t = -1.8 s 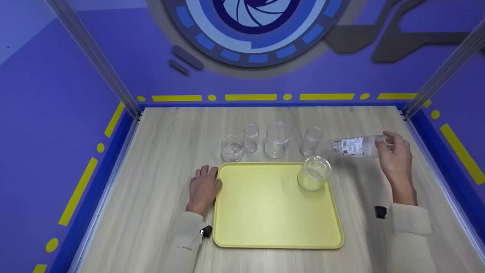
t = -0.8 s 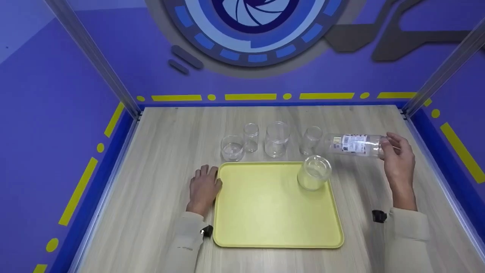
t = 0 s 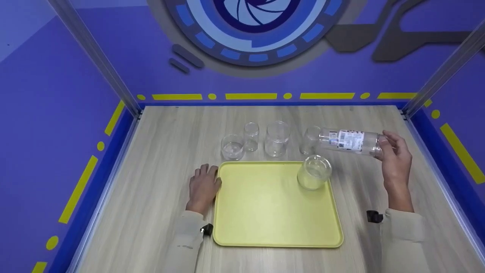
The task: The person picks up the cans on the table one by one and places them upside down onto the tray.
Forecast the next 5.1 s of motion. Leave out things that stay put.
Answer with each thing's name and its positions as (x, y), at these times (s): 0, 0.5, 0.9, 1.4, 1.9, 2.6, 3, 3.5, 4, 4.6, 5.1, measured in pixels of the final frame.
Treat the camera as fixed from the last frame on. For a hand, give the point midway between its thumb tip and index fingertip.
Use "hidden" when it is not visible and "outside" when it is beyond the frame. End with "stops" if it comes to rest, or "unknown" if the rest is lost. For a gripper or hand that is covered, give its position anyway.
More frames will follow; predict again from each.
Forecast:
tall clear plastic can with white label: (352, 141) (343, 143) (337, 144) (333, 145) (330, 146) (325, 146) (322, 146) (321, 147) (317, 148) (314, 149) (312, 150)
left hand: (222, 176) (222, 175) (222, 176) (221, 174) (223, 162) (245, 151) (258, 148) (277, 148) (291, 148) stops
right hand: (384, 138) (374, 140) (367, 141) (363, 141) (359, 142) (355, 143) (353, 143) (352, 143) (348, 144) (345, 145) (342, 145)

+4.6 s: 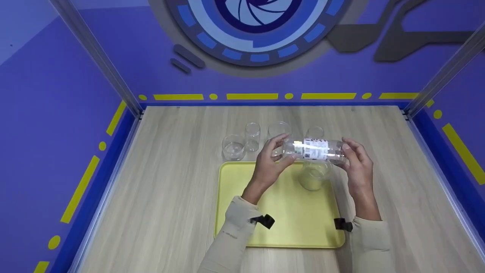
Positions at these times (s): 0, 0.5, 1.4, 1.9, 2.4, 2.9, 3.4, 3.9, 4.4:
tall clear plastic can with white label: (315, 149) (313, 150) (311, 151) (309, 151) (300, 146) (287, 146) (281, 147) (276, 148) (267, 151)
left hand: (294, 147) (292, 146) (288, 147) (285, 147) (276, 144) (265, 144) (261, 145) (257, 146) (252, 148)
right hand: (346, 145) (343, 145) (341, 146) (342, 147) (351, 149) (355, 153) (351, 159) (347, 164) (340, 166)

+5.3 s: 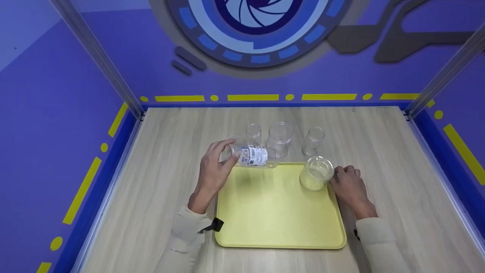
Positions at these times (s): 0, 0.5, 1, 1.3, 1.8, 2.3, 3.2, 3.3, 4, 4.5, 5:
tall clear plastic can with white label: (251, 155) (245, 157) (242, 162) (240, 164) (237, 169) (236, 171) stops
left hand: (239, 150) (236, 151) (237, 153) (237, 156) (239, 158) (243, 161) (249, 166) (249, 167) (251, 167) (250, 153) (238, 144)

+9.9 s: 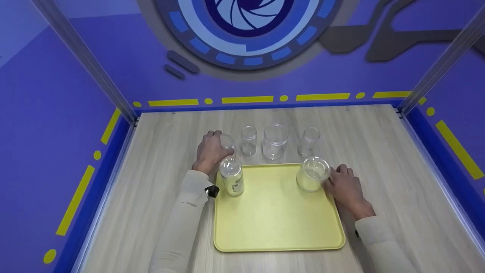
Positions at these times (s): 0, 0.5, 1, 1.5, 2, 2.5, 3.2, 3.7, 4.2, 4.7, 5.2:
short wide clear plastic jar: (225, 146) (225, 140) (228, 137) (229, 135) (235, 132) (241, 132) (250, 134) (256, 137) (258, 140) stops
left hand: (230, 144) (229, 138) (230, 135) (230, 132) (235, 129) (239, 129) (245, 131) (250, 134) (251, 137) (252, 139) (253, 141)

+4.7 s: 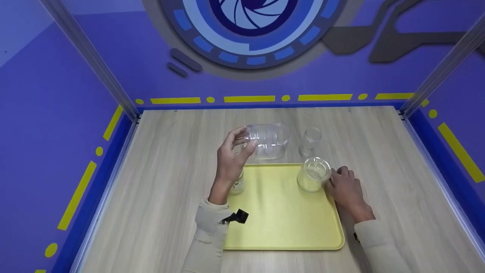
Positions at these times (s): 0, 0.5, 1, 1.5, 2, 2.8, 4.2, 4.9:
right hand: (330, 178) (330, 178) (333, 174) (338, 168) (338, 160) (327, 155) (306, 144) (295, 145)

